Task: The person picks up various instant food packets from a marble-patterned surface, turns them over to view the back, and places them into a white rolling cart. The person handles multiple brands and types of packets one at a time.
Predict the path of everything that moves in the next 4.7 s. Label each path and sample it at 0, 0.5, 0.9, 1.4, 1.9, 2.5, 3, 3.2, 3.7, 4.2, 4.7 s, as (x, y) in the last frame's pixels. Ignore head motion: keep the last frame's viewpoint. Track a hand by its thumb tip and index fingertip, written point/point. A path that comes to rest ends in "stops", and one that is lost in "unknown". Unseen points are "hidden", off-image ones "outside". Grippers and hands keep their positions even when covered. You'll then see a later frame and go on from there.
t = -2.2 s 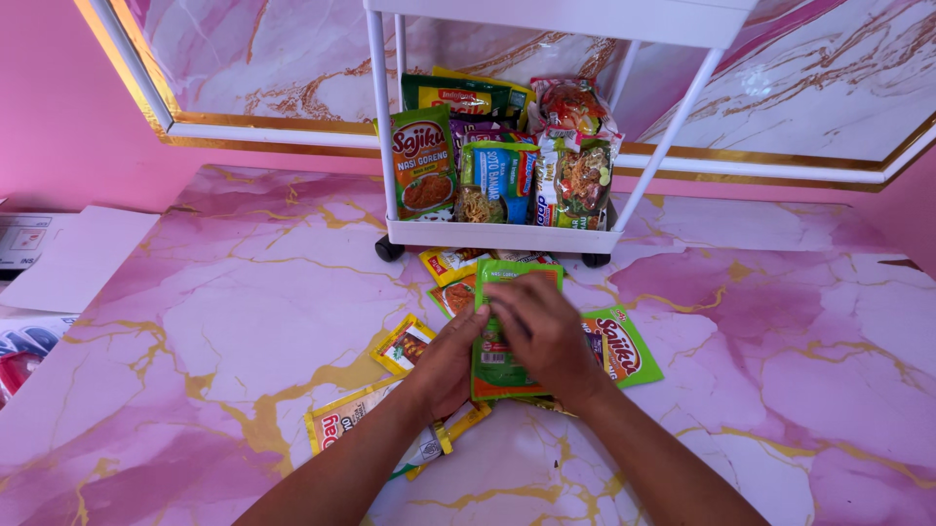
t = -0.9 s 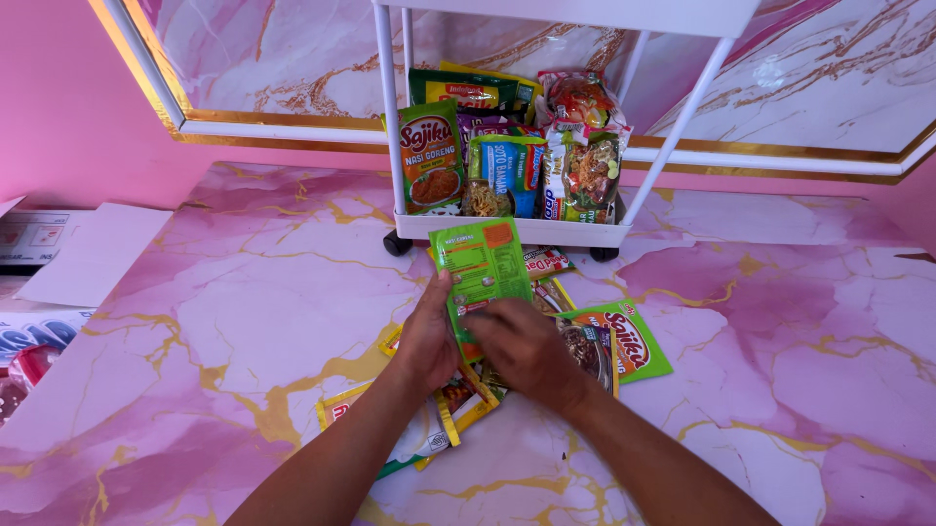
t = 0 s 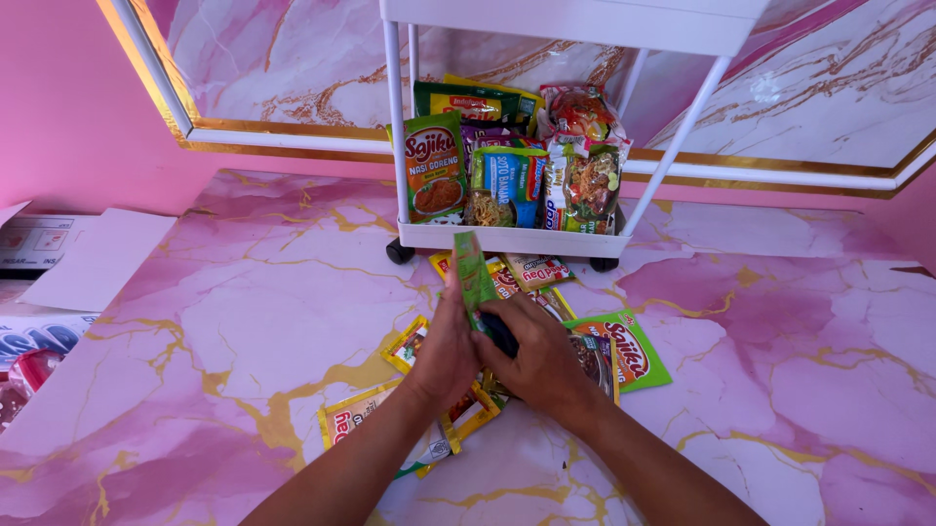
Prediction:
green Sajiku nasi goreng packet: (472, 281) (485, 293) (490, 287) (513, 282) (487, 270) (495, 221) (429, 158) (423, 151) (427, 147) (426, 158) (433, 168)
dark blue cloth: (499, 333) (512, 329) (514, 326) (522, 325) (558, 313) (541, 285) (472, 218) (471, 212) (479, 232) (485, 241) (560, 296)
left hand: (450, 275)/(478, 251) (464, 287)/(475, 250) (474, 297)/(478, 256) (479, 299)/(481, 257) (466, 294)/(458, 276) (417, 255)/(413, 239) (392, 180)/(391, 168) (393, 181)/(392, 179) (399, 185)/(395, 179) (395, 189)/(390, 177) (450, 287)/(438, 281)
right hand: (478, 339)/(483, 309) (492, 322)/(497, 313) (485, 319)/(495, 314) (508, 302)/(520, 305) (531, 296)/(539, 299) (518, 252)/(514, 243) (461, 178)/(465, 174) (462, 177)/(467, 168) (470, 206)/(472, 195) (476, 213)/(476, 205) (542, 268)/(543, 267)

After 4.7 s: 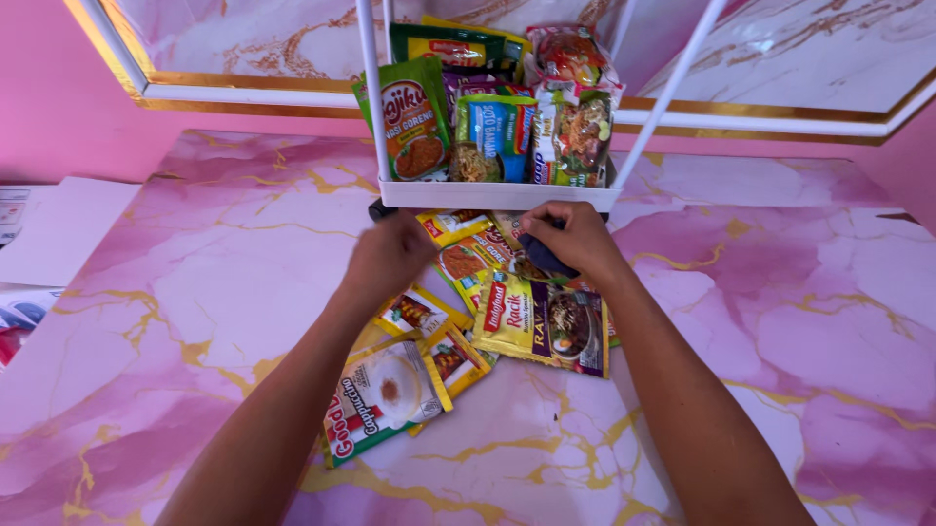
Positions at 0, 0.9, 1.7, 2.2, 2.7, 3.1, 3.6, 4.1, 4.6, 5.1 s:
Indofood Racik Rawon packet: (543, 324) (532, 307) (498, 280) (507, 297) (511, 294) (496, 286) (464, 236) (454, 245) (461, 250) (498, 282)
dark blue cloth: (546, 253) (585, 289) (517, 247) (506, 239) (472, 263) (473, 271) (469, 281) (513, 255) (518, 253) (558, 261)
left hand: (432, 247)/(420, 241) (485, 274)/(473, 225) (494, 306)/(503, 295) (502, 317)/(510, 289) (502, 317)/(505, 289) (495, 309)/(495, 283) (436, 248)/(454, 248) (430, 249)/(444, 239) (438, 251)/(450, 240) (471, 265)/(482, 254)
right hand: (526, 224)/(527, 223) (551, 264)/(551, 267) (521, 244)/(513, 224) (512, 236)/(500, 212) (479, 265)/(475, 230) (485, 270)/(479, 240) (471, 297)/(469, 254) (506, 264)/(500, 228) (510, 256)/(506, 221) (535, 227)/(524, 224)

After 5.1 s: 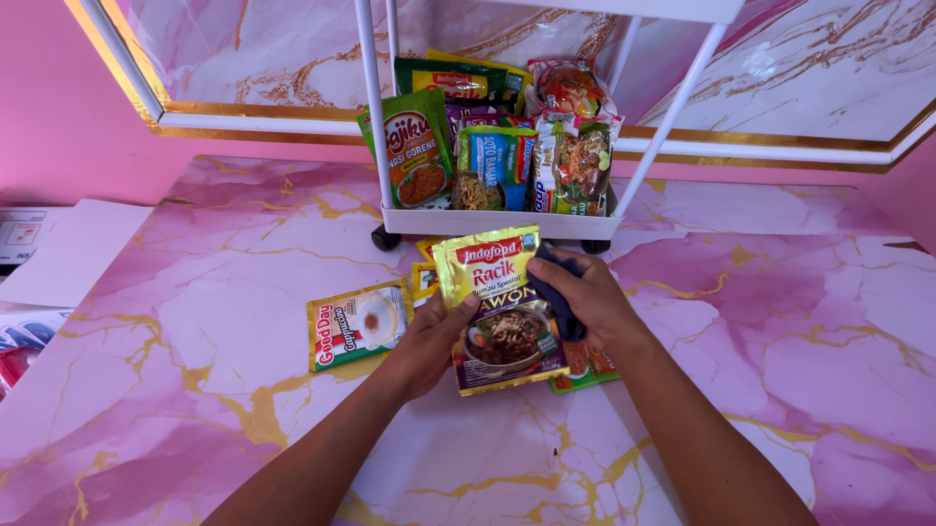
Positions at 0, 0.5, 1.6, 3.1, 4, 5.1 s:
Indofood Racik Rawon packet: (500, 311) (490, 277) (481, 295) (480, 288) (484, 255) (409, 138)
dark blue cloth: (560, 292) (476, 308) (518, 281) (472, 308) hidden (468, 185)
left hand: (473, 295)/(485, 283) (458, 283)/(496, 277) (460, 292)/(468, 266) (441, 274)/(489, 270) (454, 270)/(436, 229) (366, 168)/(360, 154)
right hand: (537, 258)/(527, 254) (472, 314)/(467, 275) (511, 280)/(507, 251) (482, 305)/(469, 276) (520, 258)/(510, 256) (443, 139)/(438, 123)

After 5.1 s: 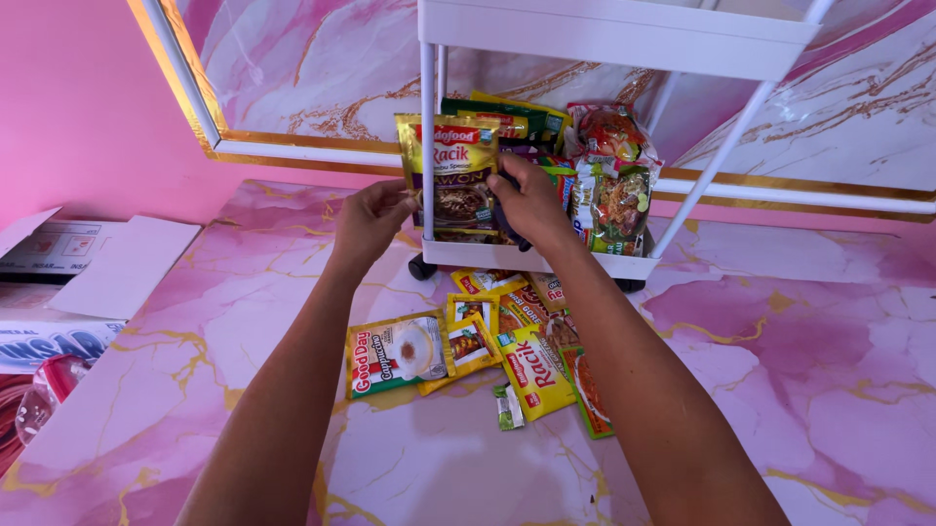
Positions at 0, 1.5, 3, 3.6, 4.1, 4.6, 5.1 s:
green Sajiku nasi goreng packet: (600, 389) (600, 389) (600, 389) (572, 338) (537, 347) (540, 371) (542, 353)
dark blue cloth: (507, 222) (486, 242) (618, 346) (610, 312) (536, 315) (548, 311) (551, 310)
left hand: (410, 202)/(405, 188) (416, 216)/(414, 213) (580, 371)/(568, 343) (562, 342)/(554, 307) (527, 370)/(534, 317) (527, 383)/(531, 324) (528, 377)/(527, 309)
right hand: (487, 178)/(482, 163) (479, 236)/(473, 215) (608, 325)/(613, 315) (610, 292)/(613, 285) (539, 322)/(537, 300) (536, 322)/(527, 299) (551, 314)/(545, 288)

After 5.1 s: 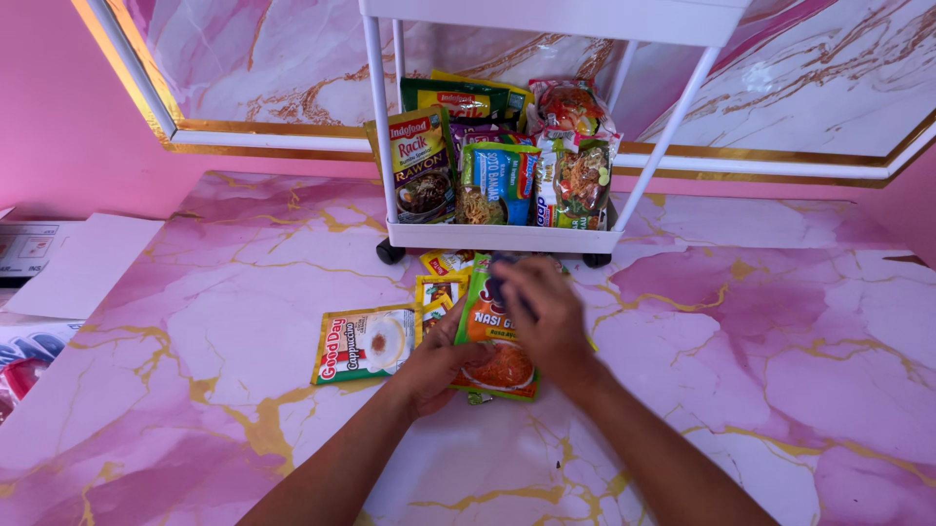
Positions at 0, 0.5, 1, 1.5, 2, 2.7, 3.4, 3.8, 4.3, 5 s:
green Sajiku nasi goreng packet: (502, 329) (479, 303) (458, 289) (459, 291) (502, 329) (464, 296) (473, 287) (495, 276) (498, 330) (477, 283)
dark blue cloth: (505, 285) (461, 337) (465, 320) (501, 302) (476, 296) (529, 296) (453, 327) (482, 315) (509, 278) (479, 305)
left hand: (489, 353)/(488, 287) (440, 291)/(469, 286) (411, 281)/(460, 278) (413, 283)/(464, 278) (464, 308)/(486, 293) (414, 284)/(454, 275) (417, 290)/(477, 275) (459, 300)/(472, 273) (489, 351)/(483, 290) (463, 311)/(459, 268)
right hand: (506, 289)/(498, 264) (475, 329)/(464, 302) (471, 342)/(455, 320) (493, 309)/(483, 290) (486, 301)/(479, 281) (517, 279)/(515, 261) (453, 341)/(444, 302) (474, 312)/(464, 285) (491, 281)/(486, 257) (487, 302)/(479, 277)

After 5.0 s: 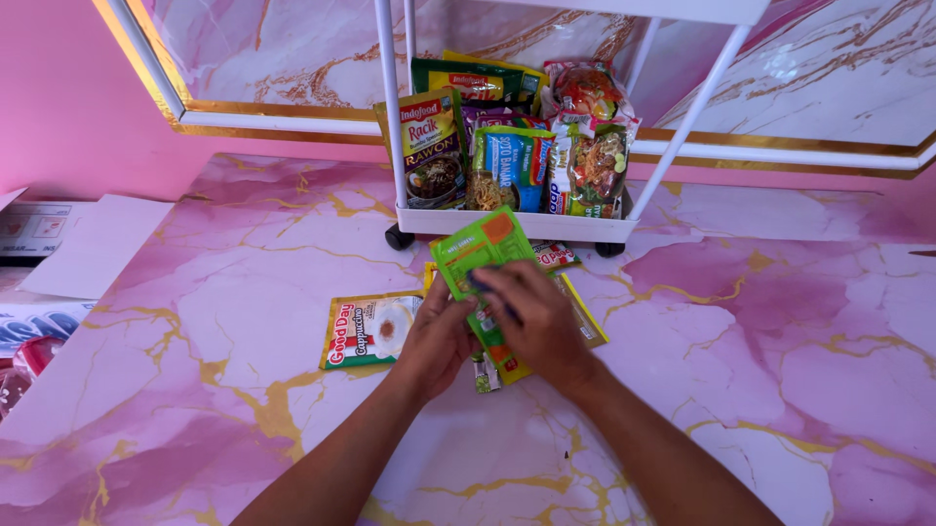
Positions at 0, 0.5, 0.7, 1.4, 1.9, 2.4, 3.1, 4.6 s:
green Sajiku nasi goreng packet: (490, 273) (466, 268) (468, 267) (478, 282) (500, 244) (451, 150) (415, 133) (430, 157)
dark blue cloth: (493, 295) (524, 288) (470, 317) (511, 290) (561, 264) (505, 202) (460, 190) (571, 289)
yellow Racik seasoning packet: (541, 333) (541, 333) (541, 333) (541, 333) (541, 333) (541, 333) (541, 333) (568, 358)
left hand: (476, 301)/(472, 258) (444, 282)/(441, 251) (444, 281)/(440, 250) (456, 284)/(465, 256) (453, 269)/(449, 239) (376, 167)/(384, 157) (384, 151)/(376, 154) (524, 336)/(514, 289)
right hand: (500, 292)/(493, 267) (509, 294)/(503, 271) (484, 324)/(473, 299) (498, 291)/(498, 261) (535, 254)/(533, 243) (483, 161)/(480, 154) (454, 193)/(450, 171) (567, 288)/(574, 271)

